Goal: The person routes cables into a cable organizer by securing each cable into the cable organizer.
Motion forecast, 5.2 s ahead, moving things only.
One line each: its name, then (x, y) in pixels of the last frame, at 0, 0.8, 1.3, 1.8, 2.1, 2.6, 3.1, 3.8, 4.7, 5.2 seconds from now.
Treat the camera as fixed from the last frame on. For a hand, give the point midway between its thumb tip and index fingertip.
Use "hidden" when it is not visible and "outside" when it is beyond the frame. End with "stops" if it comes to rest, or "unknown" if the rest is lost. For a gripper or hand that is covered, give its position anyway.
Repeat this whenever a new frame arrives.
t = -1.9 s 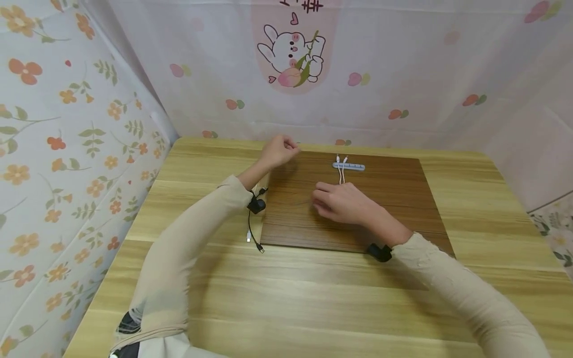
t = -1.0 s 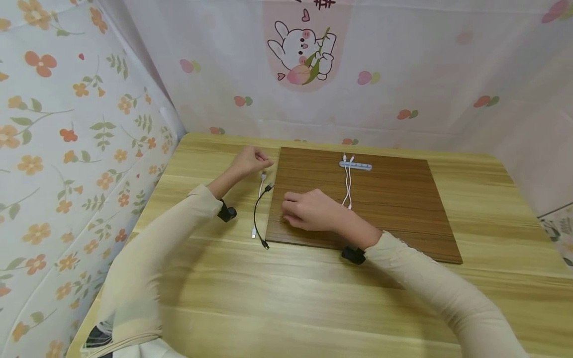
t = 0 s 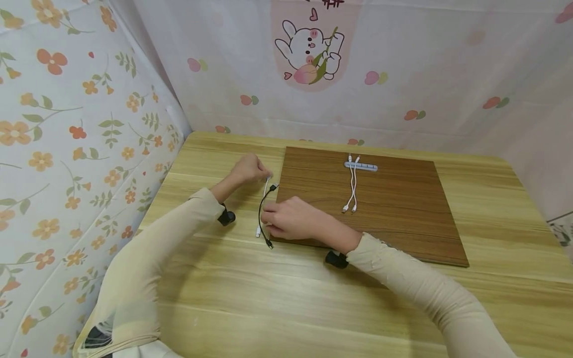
white USB cable: (263, 199) (260, 200) (256, 198) (258, 199) (260, 197) (269, 195) (281, 195) (290, 190) (315, 183) (326, 181)
left hand: (269, 178) (267, 177) (266, 175) (267, 175) (267, 174) (269, 176) (274, 172) (281, 169) (299, 161) (308, 159)
right hand: (272, 226) (258, 226) (254, 230) (254, 230) (258, 230) (263, 229) (270, 228) (277, 228) (295, 223) (303, 221)

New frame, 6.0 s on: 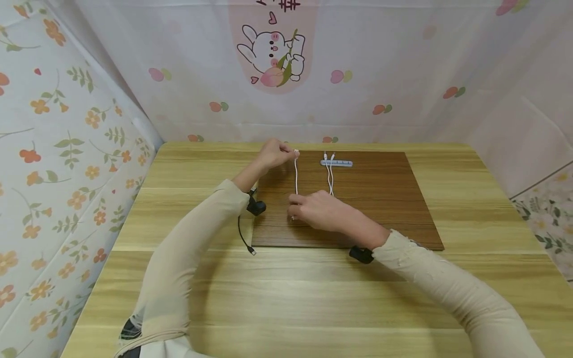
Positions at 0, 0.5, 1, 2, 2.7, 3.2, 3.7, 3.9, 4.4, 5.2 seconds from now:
white USB cable: (296, 180) (303, 178) (311, 176) (331, 174) (340, 175) (342, 176) stops
left hand: (300, 155) (305, 152) (312, 150) (330, 150) (337, 152) (342, 154) stops
right hand: (297, 218) (303, 215) (312, 213) (333, 208) (343, 205) (345, 206) stops

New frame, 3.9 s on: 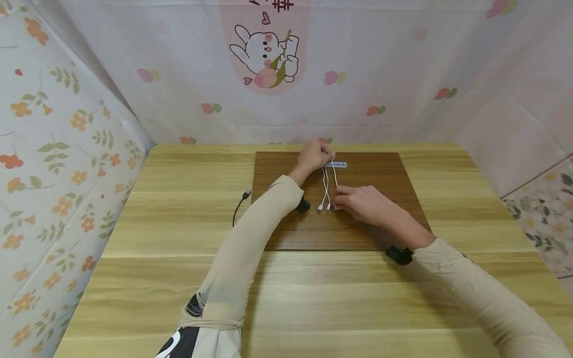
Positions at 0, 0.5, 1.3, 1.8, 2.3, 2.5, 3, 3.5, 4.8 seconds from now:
left hand: (335, 156) (337, 156) (336, 156) (334, 150) (315, 149) (312, 150) (303, 155) (280, 159) (244, 189)
right hand: (340, 209) (342, 211) (340, 211) (336, 211) (331, 209) (328, 209) (317, 209) (301, 210) (255, 244)

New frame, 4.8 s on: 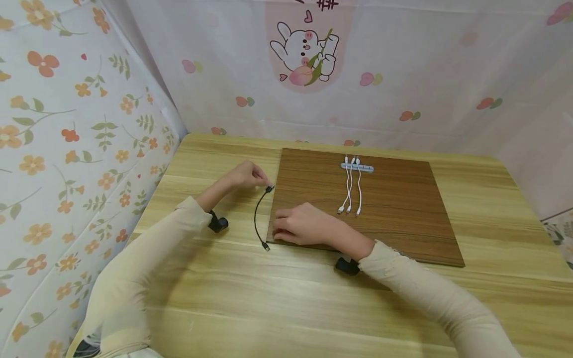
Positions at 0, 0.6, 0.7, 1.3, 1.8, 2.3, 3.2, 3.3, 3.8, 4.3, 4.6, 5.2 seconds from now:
black USB cable: (255, 216) (254, 216) (255, 216) (254, 216) (260, 214) (263, 212) (264, 208) (264, 207) (270, 200) (284, 194) (295, 192) (306, 190)
left hand: (270, 184) (271, 185) (272, 187) (269, 191) (266, 188) (270, 188) (270, 181) (271, 180) (274, 172) (287, 165) (295, 162) (307, 161)
right hand: (278, 238) (269, 245) (267, 247) (263, 246) (265, 245) (266, 244) (268, 242) (268, 241) (274, 234) (283, 228) (292, 226) (303, 225)

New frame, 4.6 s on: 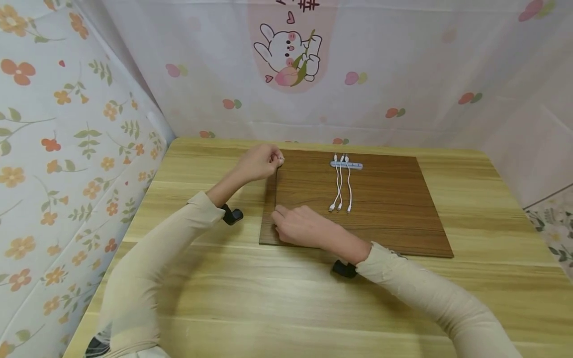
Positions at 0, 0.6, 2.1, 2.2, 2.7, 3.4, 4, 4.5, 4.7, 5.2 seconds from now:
black USB cable: (276, 192) (287, 190) (310, 187) (311, 187) (316, 186) (325, 184) (331, 183) (338, 183) (341, 182) (351, 180)
left hand: (284, 162) (296, 161) (320, 156) (321, 156) (327, 155) (335, 153) (343, 154) (350, 152) (352, 152) (355, 147)
right hand: (283, 226) (293, 225) (322, 217) (323, 216) (330, 214) (340, 212) (345, 212) (352, 210) (356, 210) (368, 204)

